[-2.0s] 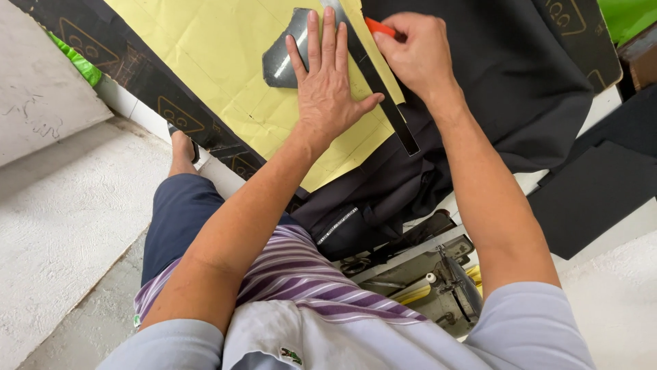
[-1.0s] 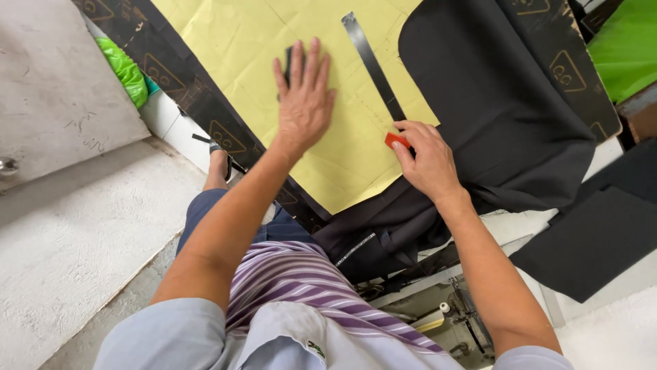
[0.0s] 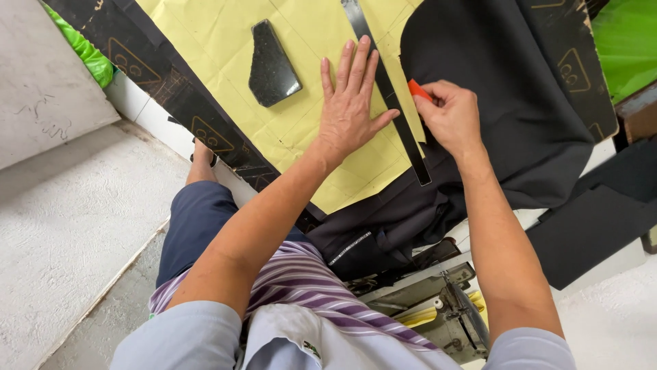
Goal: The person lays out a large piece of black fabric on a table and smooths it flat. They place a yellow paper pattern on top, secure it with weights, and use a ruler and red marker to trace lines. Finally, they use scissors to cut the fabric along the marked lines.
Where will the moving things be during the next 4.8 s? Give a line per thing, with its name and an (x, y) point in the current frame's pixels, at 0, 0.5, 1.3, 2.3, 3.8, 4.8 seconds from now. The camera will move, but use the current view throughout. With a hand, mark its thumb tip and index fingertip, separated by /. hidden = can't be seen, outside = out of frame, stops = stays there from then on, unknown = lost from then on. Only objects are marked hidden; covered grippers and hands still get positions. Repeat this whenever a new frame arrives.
red tailor's chalk: (419, 91) (406, 54) (409, 45) (414, 34) hidden (314, 100)
metal ruler: (386, 90) (378, 74) (388, 24) (388, 24) (388, 24) (407, 2)
left hand: (400, 111)/(375, 50) (384, 79)/(372, 8) (383, 63)/outside (369, 47)/outside (376, 28)/outside outside
right hand: (413, 95)/(413, 102) (399, 58)/(401, 71) (405, 45)/(402, 54) (412, 20)/(403, 30) unknown

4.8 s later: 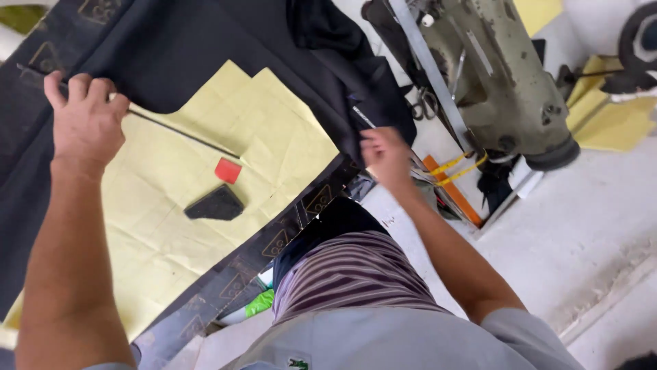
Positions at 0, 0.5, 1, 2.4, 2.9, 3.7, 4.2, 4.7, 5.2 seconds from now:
metal ruler: (139, 114) (121, 192) (149, 224) stops
metal tailor's scissors: (423, 101) (424, 97) (409, 144) (368, 138) (348, 130) (365, 182) (360, 178) (349, 171) (348, 171)
left hand: (119, 114)/(119, 110) (109, 221)/(103, 225) (229, 173)/(214, 155) (284, 103)/(287, 104) (246, 58)/(237, 44) (322, 134)/(301, 97) stops
right hand: (367, 146)/(362, 134) (422, 108)/(428, 95) (416, 158)/(423, 176) (378, 174)/(375, 167) (357, 164)/(355, 160) (374, 214)/(373, 209) (366, 205)/(358, 199) (351, 201)/(349, 192) (351, 199)/(359, 200)

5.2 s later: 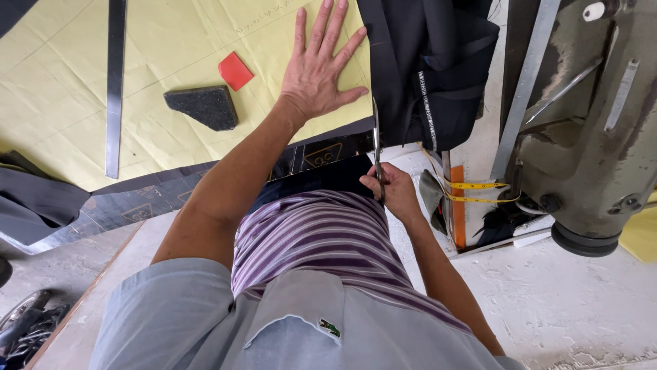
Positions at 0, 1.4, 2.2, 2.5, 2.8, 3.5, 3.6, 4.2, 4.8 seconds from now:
metal tailor's scissors: (377, 150) (369, 104) (379, 78) (377, 70) (373, 58) (360, 21) (358, 17) (379, 18) (442, 36)
left hand: (370, 92)/(369, 24) (365, 75)/(366, 19) (333, 11)/outside (339, 9)/outside (338, 10)/outside (331, 12)/outside (330, 12)/outside (340, 13)/outside (374, 53)/(358, 47)
right hand: (360, 178)/(369, 182) (350, 135)/(360, 143) (361, 113)/(369, 121) (361, 104)/(374, 110) (355, 95)/(367, 99) (340, 62)/(357, 71) (339, 60)/(356, 68) (364, 62)/(379, 70) (452, 76)/(479, 65)

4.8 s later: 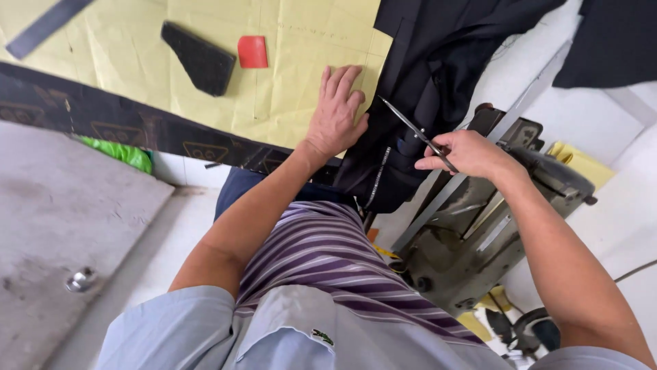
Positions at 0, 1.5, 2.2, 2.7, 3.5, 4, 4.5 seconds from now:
metal tailor's scissors: (420, 135) (420, 125) (421, 132) (383, 139) (403, 45) (438, 24) (436, 29)
yellow paper pattern: (205, 51) (205, 51) (205, 51) (167, 18) outside (157, 14) (157, 14)
left hand: (367, 114)/(360, 102) (360, 110)/(352, 111) (365, 111)/(355, 108) (340, 1)/outside (343, 66)/(330, 35) (352, 68)/(336, 31) (351, 67)/(341, 24)
right hand: (414, 165)/(431, 167) (423, 159)/(444, 151) (421, 167)/(453, 154) (369, 154)/(366, 171) (377, 67)/(380, 78) (445, 65)/(453, 47) (443, 67)/(443, 47)

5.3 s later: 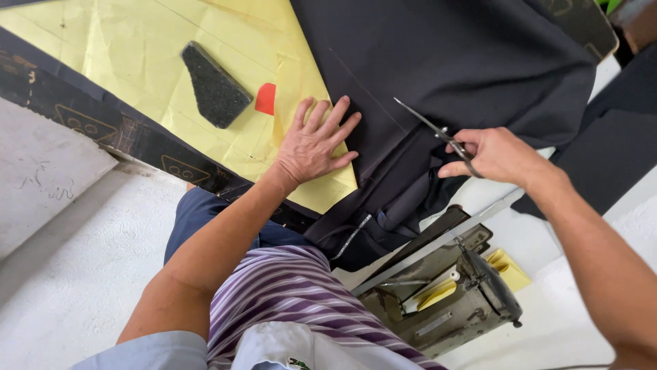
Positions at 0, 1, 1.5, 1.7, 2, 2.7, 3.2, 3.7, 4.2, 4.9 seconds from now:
metal tailor's scissors: (440, 133) (412, 114) (398, 97) (383, 83) (382, 84) (347, 62) (328, 44) (313, 8) outside outside
yellow paper pattern: (195, 72) (152, 65) outside outside stops
left hand: (357, 153)/(357, 114) (315, 28)/(318, 27) unknown
right hand: (438, 173)/(451, 156) (408, 153)/(428, 143) (393, 139)/(410, 128) (378, 128)/(391, 116) (373, 127)/(391, 119) (325, 104)/(341, 101) (299, 73)/(307, 86) (282, 19)/(287, 55) outside/(295, 27) outside

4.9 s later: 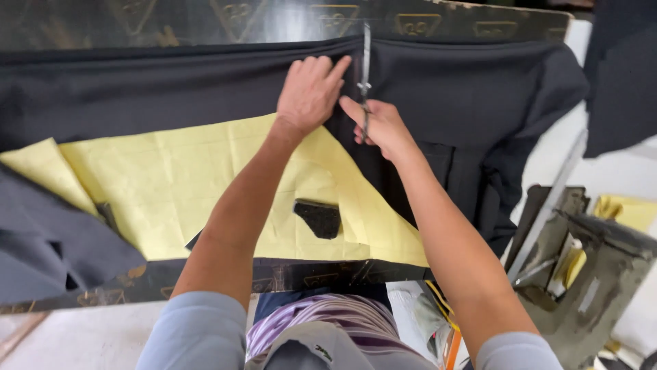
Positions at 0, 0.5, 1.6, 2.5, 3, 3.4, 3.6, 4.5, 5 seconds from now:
metal tailor's scissors: (364, 86) (463, 100) (420, 185) (433, 188) (427, 184) (423, 180) (421, 178) (424, 94) (398, 50)
yellow paper pattern: (216, 185) (216, 185) (216, 185) (228, 196) (241, 182) stops
left hand: (342, 82)/(349, 59) (314, 86)/(311, 60) (347, 129)/(337, 92) outside (7, 179)/outside outside (9, 168)/outside (359, 120)/(354, 99) (350, 119)/(349, 100)
right hand: (342, 102)/(354, 121) (433, 122)/(463, 111) (403, 202)/(432, 188) (406, 200)/(441, 193) unknown

